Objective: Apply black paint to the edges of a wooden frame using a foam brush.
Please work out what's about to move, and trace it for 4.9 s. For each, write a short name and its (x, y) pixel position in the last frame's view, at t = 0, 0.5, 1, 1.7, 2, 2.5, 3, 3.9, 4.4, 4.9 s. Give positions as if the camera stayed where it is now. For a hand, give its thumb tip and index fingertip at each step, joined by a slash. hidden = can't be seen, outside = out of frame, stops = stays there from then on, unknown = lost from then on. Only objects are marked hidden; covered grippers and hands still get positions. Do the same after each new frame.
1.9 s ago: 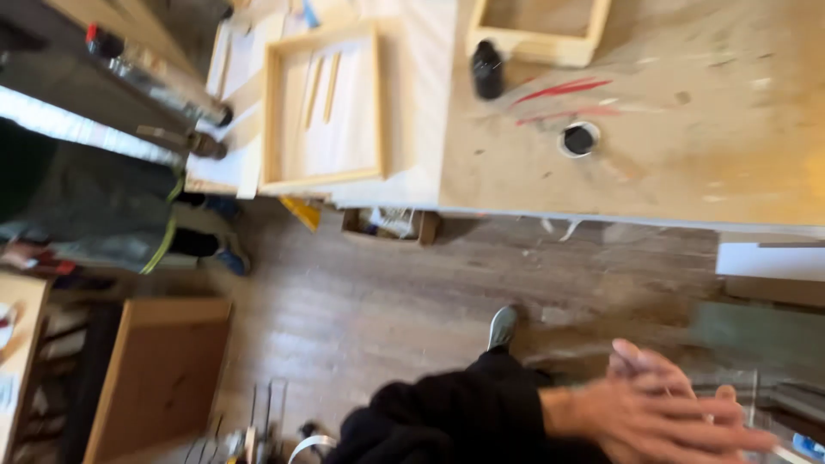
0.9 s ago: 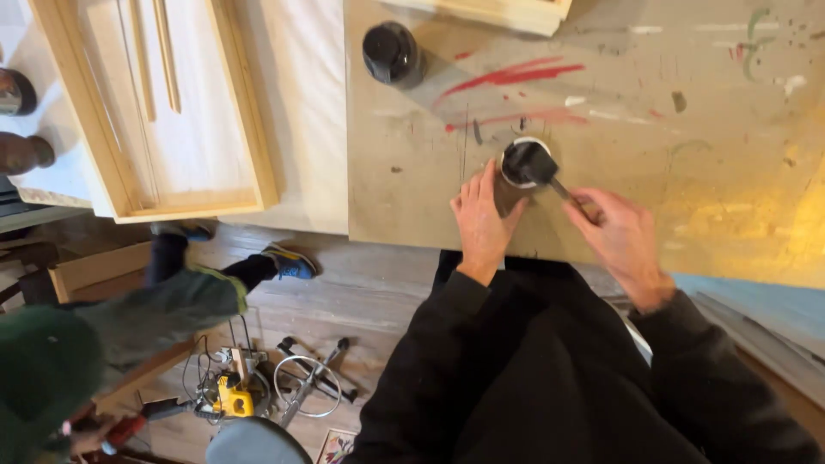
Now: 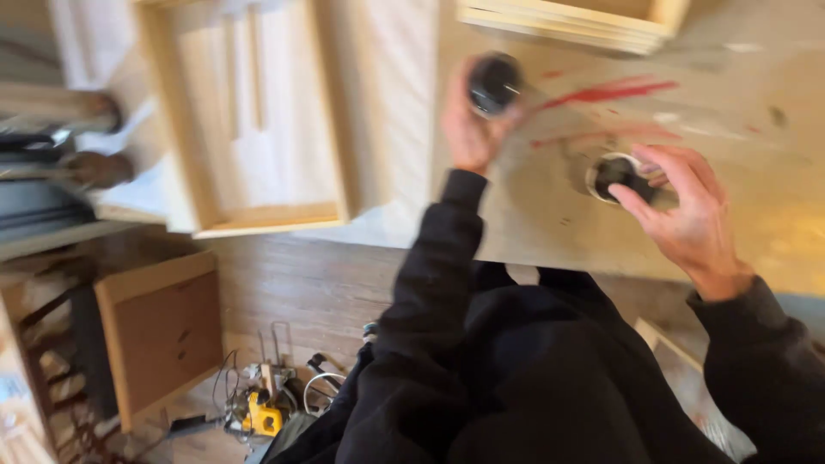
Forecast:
black paint bottle: (494, 88) (482, 300) (443, 401) (493, 429) outside outside (653, 462) (609, 393) (590, 337) (594, 281)
black bottle cap: (495, 76) (497, 303) (448, 459) outside outside outside outside (616, 399) (607, 341) (632, 310)
foam brush: (648, 188) (681, 208) stops
left hand: (531, 103)/(482, 62) (500, 323)/(459, 262) (440, 395)/(396, 360) outside/(408, 461) outside outside outside (658, 453)/(591, 374) (602, 344)/(578, 281) (586, 306)/(594, 250)
right hand: (623, 192)/(643, 158) (483, 326)/(494, 252) (446, 407)/(425, 370) (491, 454)/(481, 390) (517, 463)/(506, 404) outside/(585, 443) (637, 406)/(606, 365) (577, 386)/(595, 325) (565, 368)/(616, 297) (609, 321)/(634, 288)

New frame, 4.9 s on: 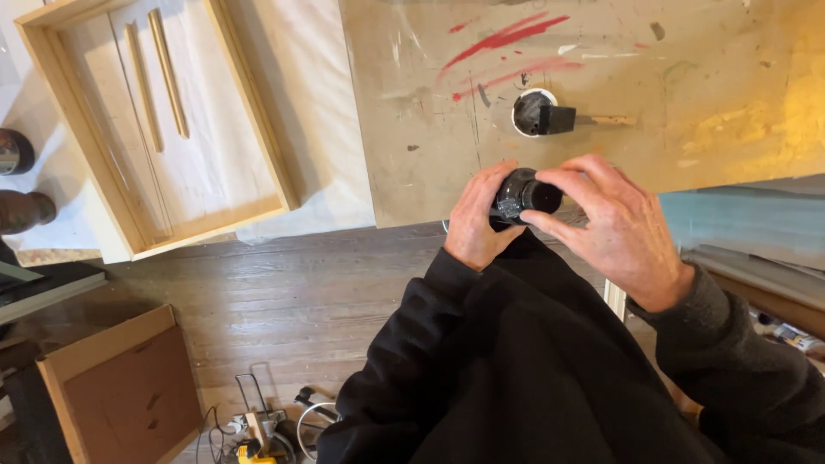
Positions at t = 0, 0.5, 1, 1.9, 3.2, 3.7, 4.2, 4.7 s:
black paint bottle: (518, 198) (517, 197) (521, 195) (496, 164) (508, 148) (491, 132) (492, 126) (497, 124)
black bottle cap: (545, 197) (542, 194) (553, 193) (574, 164) stops
foam brush: (585, 120) (585, 120) (585, 120) (585, 120) (629, 109) (665, 142) (662, 143) (660, 136)
left hand: (520, 227)/(509, 167) (519, 222)/(521, 162) (523, 220)/(526, 164) (511, 188)/(494, 133) (518, 177)/(496, 119) (491, 161)/(488, 102) (484, 157)/(489, 94) (488, 154)/(495, 91)
right hand: (530, 216)/(541, 176) (573, 221)/(525, 203) (565, 222)/(544, 192) (590, 143)/(598, 114) (667, 149)/(666, 121) (681, 164)/(694, 146) (674, 162)/(688, 148) (672, 154)/(687, 140)

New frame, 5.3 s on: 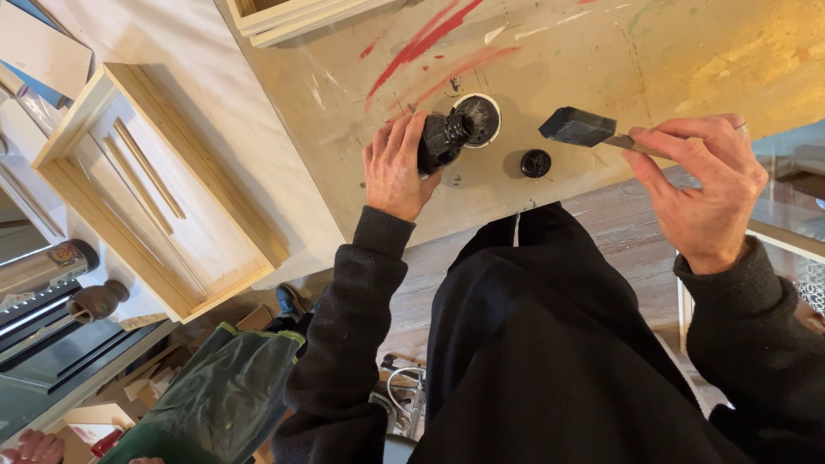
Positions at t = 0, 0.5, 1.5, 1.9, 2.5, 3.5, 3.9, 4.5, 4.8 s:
black paint bottle: (440, 142) (441, 137) (429, 143) (420, 154) (400, 166) (406, 156) (402, 159) (403, 152) (400, 148)
black bottle cap: (535, 164) (535, 164) (535, 164) (535, 164) (535, 164) (404, 158) (423, 132) (361, 197) (371, 180)
foam brush: (611, 138) (610, 135) (609, 122) (592, 137) (555, 194) (440, 173) (466, 143) (408, 212) (406, 189)
left hand: (438, 174)/(424, 112) (439, 172)/(425, 107) (456, 165)/(418, 112) (448, 171)/(402, 121) (433, 176)/(380, 140) (428, 166)/(379, 136) (430, 167)/(383, 134) (431, 164)/(377, 131) (428, 161)/(375, 129)
right hand: (632, 154)/(641, 141) (635, 151)/(642, 136) (629, 134)/(633, 120) (585, 152)/(599, 141) (547, 187)/(546, 142) (423, 178)/(393, 153) (442, 129)/(412, 127) (394, 199)/(334, 181) (397, 186)/(352, 176)

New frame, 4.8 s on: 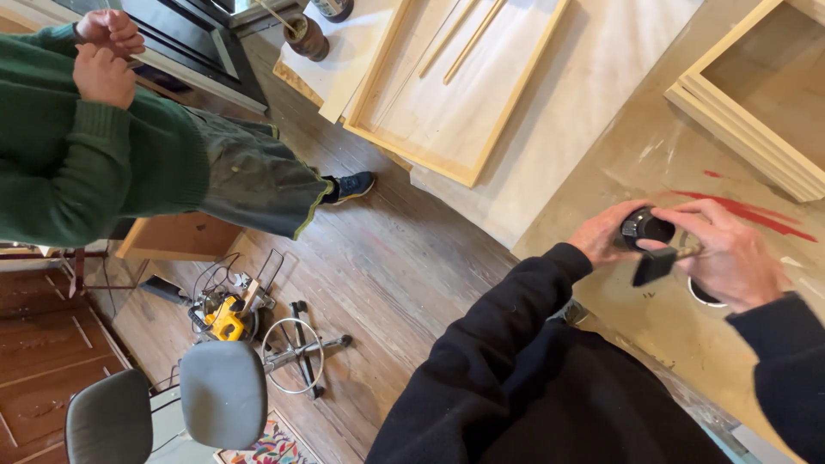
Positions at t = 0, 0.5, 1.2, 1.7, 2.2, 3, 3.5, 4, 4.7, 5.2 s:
black paint bottle: (641, 228) (639, 228) (629, 226) (633, 232) (635, 234) (645, 114) stops
black bottle cap: (657, 228) (660, 231) (666, 223) (670, 225) (660, 226) (656, 103) (655, 111) stops
foam brush: (669, 259) (666, 254) (647, 249) (683, 268) (671, 273) outside (791, 361) outside outside outside
thin wooden frame: (767, 88) (767, 88) (767, 88) (767, 88) (767, 88) (767, 88) (767, 88) (767, 88) (821, 105) outside
left hand: (640, 255)/(647, 202) (637, 250)/(645, 199) (630, 242)/(633, 207) (628, 259)/(633, 206) (630, 264)/(635, 211) (653, 144)/(633, 90) (538, 190)/(519, 154) (639, 227)/(640, 209) (731, 127)/(688, 144) (774, 91)/(760, 109)
right hand: (662, 251)/(655, 212) (662, 253)/(656, 214) (651, 245)/(665, 215) (650, 253)/(655, 209) (641, 253)/(661, 213) (776, 282)/(782, 286) (733, 315)/(724, 333) (809, 378)/(808, 379) outside/(812, 459) (823, 423)/(802, 431)

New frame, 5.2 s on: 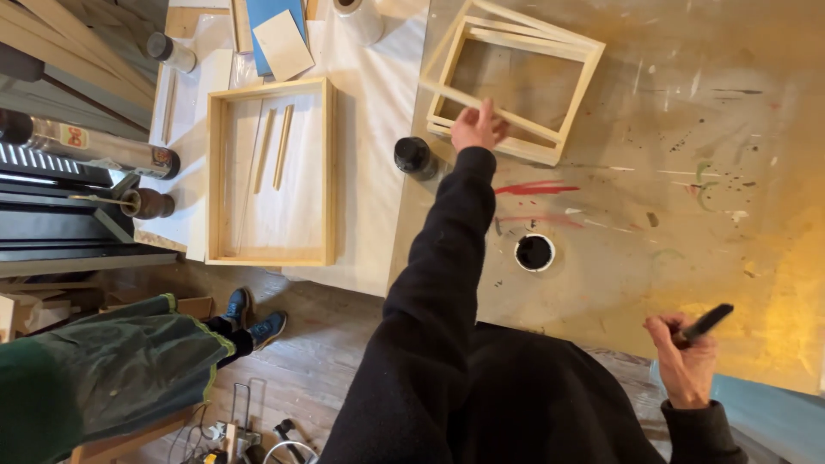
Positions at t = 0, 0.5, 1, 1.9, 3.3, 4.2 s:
foam brush: (696, 329) (689, 289) (608, 252) (558, 248) (570, 264) (474, 285)
thin wooden frame: (511, 73) (471, 200) (464, 263) (452, 282) (455, 289) (437, 287)
left hand: (490, 99)/(494, 112) (450, 279)/(446, 271) (459, 325)/(453, 319) (454, 329)/(449, 311) (457, 332)/(450, 314) (429, 346)/(423, 331)
right hand: (656, 320)/(651, 333) (710, 318)/(701, 305) (634, 243)/(632, 244) (564, 248)/(568, 240) (578, 266)/(582, 255) (474, 297)/(476, 284)

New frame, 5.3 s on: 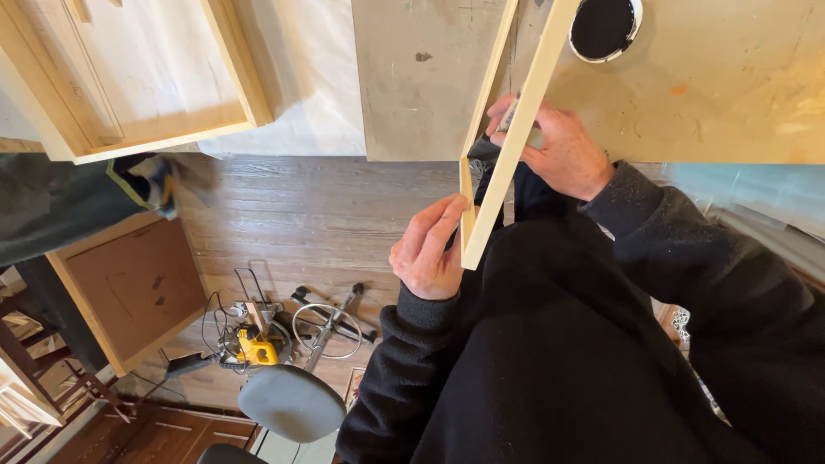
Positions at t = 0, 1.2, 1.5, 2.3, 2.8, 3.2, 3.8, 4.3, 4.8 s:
foam brush: (503, 125) (534, 40) (537, 10) (532, 18) (528, 18) (521, 41) (508, 115) (505, 142) (624, 21)
thin wooden frame: (514, 116) (516, 103) (519, 96) (520, 95) (517, 95) (517, 92) (519, 96) (520, 97) (522, 50)
left hand: (462, 215)/(459, 200) (473, 214)/(466, 197) (475, 209)/(471, 193) (479, 210)/(473, 193) (479, 209)/(472, 194) (477, 209)/(469, 193) (476, 206)/(469, 190) (470, 210)/(466, 195) (468, 194)/(461, 175)
right hand: (497, 139)/(495, 119) (542, 75)/(528, 59) (546, 55)/(527, 42) (538, 66)/(519, 53) (539, 68)/(522, 51) (534, 92)/(513, 78) (530, 127)/(511, 112) (514, 146)/(509, 127) (621, 19)/outside

